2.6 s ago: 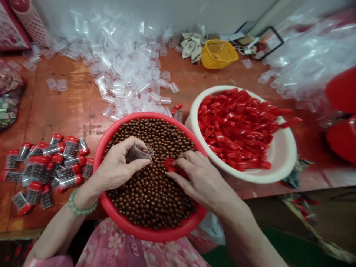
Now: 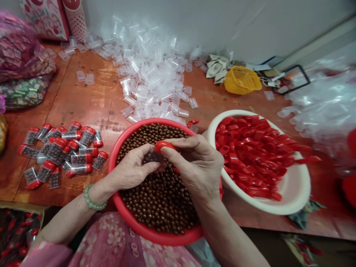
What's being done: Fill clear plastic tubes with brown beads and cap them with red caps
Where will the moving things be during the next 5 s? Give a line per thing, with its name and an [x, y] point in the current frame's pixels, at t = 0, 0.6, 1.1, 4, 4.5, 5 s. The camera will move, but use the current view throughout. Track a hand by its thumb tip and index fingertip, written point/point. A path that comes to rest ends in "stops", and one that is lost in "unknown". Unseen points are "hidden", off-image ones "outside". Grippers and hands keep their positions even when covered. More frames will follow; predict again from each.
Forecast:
red cap: [164, 147] [155, 146] [150, 143] hidden hidden hidden
clear plastic tube: hidden hidden hidden [124, 118] [150, 147] [155, 151]
left hand: [165, 166]/[170, 156] [161, 163]/[163, 157] [160, 155]/[157, 154] [126, 121]/[125, 117] [149, 154]/[147, 138] [146, 151]/[145, 137]
right hand: [163, 148]/[171, 147] [156, 147]/[160, 147] [141, 163]/[151, 141] [166, 173]/[165, 158] [163, 150]/[155, 139] [163, 150]/[158, 152]

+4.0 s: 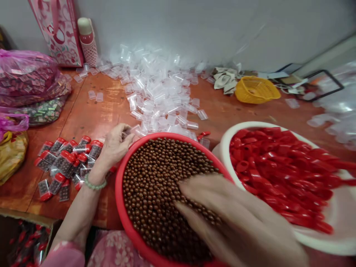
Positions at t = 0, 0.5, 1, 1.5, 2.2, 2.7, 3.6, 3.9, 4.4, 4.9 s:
clear plastic tube: [131, 133] [158, 162] [163, 167] [169, 172] [168, 164] [167, 171] [159, 171] [164, 175] [159, 168] [156, 170]
red cap: hidden hidden hidden hidden [212, 194] [209, 181] [183, 176] [184, 175] [171, 167] [178, 156]
left hand: [133, 136]/[132, 132] [156, 170]/[154, 153] [154, 166]/[152, 151] [166, 169]/[164, 153] [181, 174]/[179, 169] [180, 179]/[177, 173] [180, 184]/[177, 179] [183, 187]/[173, 188] [178, 178]/[169, 180] [172, 189]/[173, 173]
right hand: [174, 192]/[171, 177] [171, 166]/[163, 154] [172, 165]/[167, 167] [167, 178]/[157, 172] [212, 184]/[203, 180] [203, 181]/[200, 167] [175, 181]/[182, 166] [170, 180]/[182, 164] [173, 172]/[170, 159] [179, 157]/[171, 148]

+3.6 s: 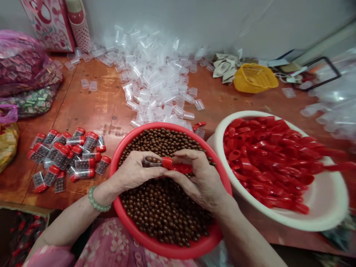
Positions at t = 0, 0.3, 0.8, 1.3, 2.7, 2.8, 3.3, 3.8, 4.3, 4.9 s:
red cap: [175, 165] [175, 164] [163, 157] [170, 145] [149, 150] [150, 150] [147, 152] [150, 155] [148, 149] [153, 153]
left hand: [171, 173]/[168, 168] [174, 176]/[165, 177] [170, 167]/[161, 169] [163, 178]/[165, 163] [162, 171]/[161, 165] [163, 170]/[161, 165] [161, 171]/[157, 170] [159, 172]/[160, 170] [160, 166]/[160, 168] [151, 137]/[162, 162]
right hand: [167, 171]/[174, 156] [161, 169]/[174, 153] [165, 162]/[162, 149] [171, 147]/[164, 138] [152, 152]/[146, 147] [154, 152]/[148, 147] [152, 155]/[147, 152] [154, 158]/[149, 156] [139, 173]/[144, 143] [141, 170]/[147, 144]

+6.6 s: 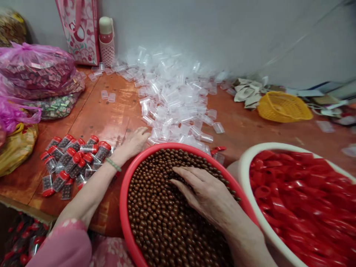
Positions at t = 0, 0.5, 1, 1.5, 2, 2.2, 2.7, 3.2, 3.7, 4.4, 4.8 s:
clear plastic tube: hidden hidden [174, 169] [195, 175] [187, 183] [182, 187] [193, 195] [191, 188] [179, 193] [181, 186] [189, 193]
red cap: hidden hidden hidden hidden hidden hidden hidden hidden hidden [254, 237] [237, 221]
right hand: [174, 179]/[171, 170] [177, 179]/[173, 170] [170, 177]/[171, 158] [203, 176]/[194, 174] [181, 190]/[167, 182] [181, 197]/[169, 178] [193, 209]/[179, 184] [193, 201]/[179, 189] [188, 200]/[178, 192] [271, 227]/[260, 217] [230, 219]/[228, 217]

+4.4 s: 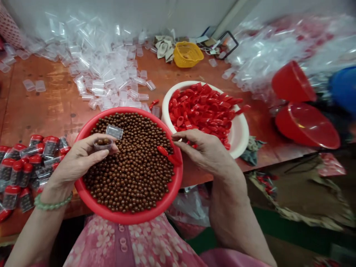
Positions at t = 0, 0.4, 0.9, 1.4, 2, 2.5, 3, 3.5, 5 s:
clear plastic tube: [102, 145] [113, 147] [106, 150] [105, 147] [102, 147] [114, 149] [115, 149] [114, 147] [100, 147]
red cap: [168, 155] [162, 151] [144, 153] [117, 144] [113, 146] [116, 149] [109, 157] [110, 155] [113, 130]
left hand: [110, 152]/[114, 140] [121, 158]/[124, 139] [112, 166]/[118, 141] [118, 155]/[117, 143] [116, 150]/[112, 147] [116, 156]/[119, 150] [108, 155]/[113, 153] [107, 156]/[114, 153] [111, 153]/[115, 147]
right hand: [173, 143]/[169, 140] [159, 153]/[160, 152] [146, 140]/[147, 145] [133, 132]/[133, 135] [125, 146]/[121, 140] [117, 139]/[121, 140] [110, 150]/[119, 150] [109, 152]/[116, 144] [119, 131]/[118, 124]

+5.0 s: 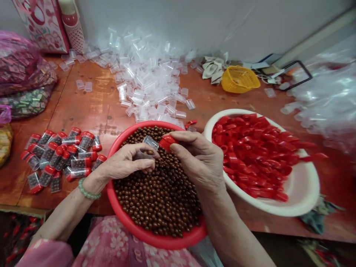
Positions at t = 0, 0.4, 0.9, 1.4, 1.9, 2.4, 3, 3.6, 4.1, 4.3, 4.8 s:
clear plastic tube: [145, 155] [146, 159] [144, 157] [140, 160] [140, 160] [137, 156] [133, 156] [130, 151] [134, 154] [135, 154] [137, 154]
red cap: [167, 143] [162, 146] [155, 144] [146, 151] [147, 153] [149, 145] [135, 146] [132, 142] [139, 145] [140, 145] [147, 140]
left hand: [158, 164]/[159, 158] [158, 167]/[160, 160] [158, 173]/[158, 164] [152, 170]/[153, 164] [152, 169]/[151, 165] [147, 169]/[150, 159] [146, 164]/[145, 167] [140, 155]/[140, 163] [149, 159]/[142, 162] [148, 160]/[144, 162] [149, 164]/[148, 162]
right hand: [170, 145]/[171, 138] [165, 149]/[168, 139] [158, 148]/[160, 140] [151, 155]/[148, 149] [152, 155]/[145, 154] [154, 146]/[150, 140] [140, 149]/[138, 147] [125, 172]/[132, 140] [139, 148]/[144, 144] [140, 149]/[146, 146] [147, 143]/[154, 140]

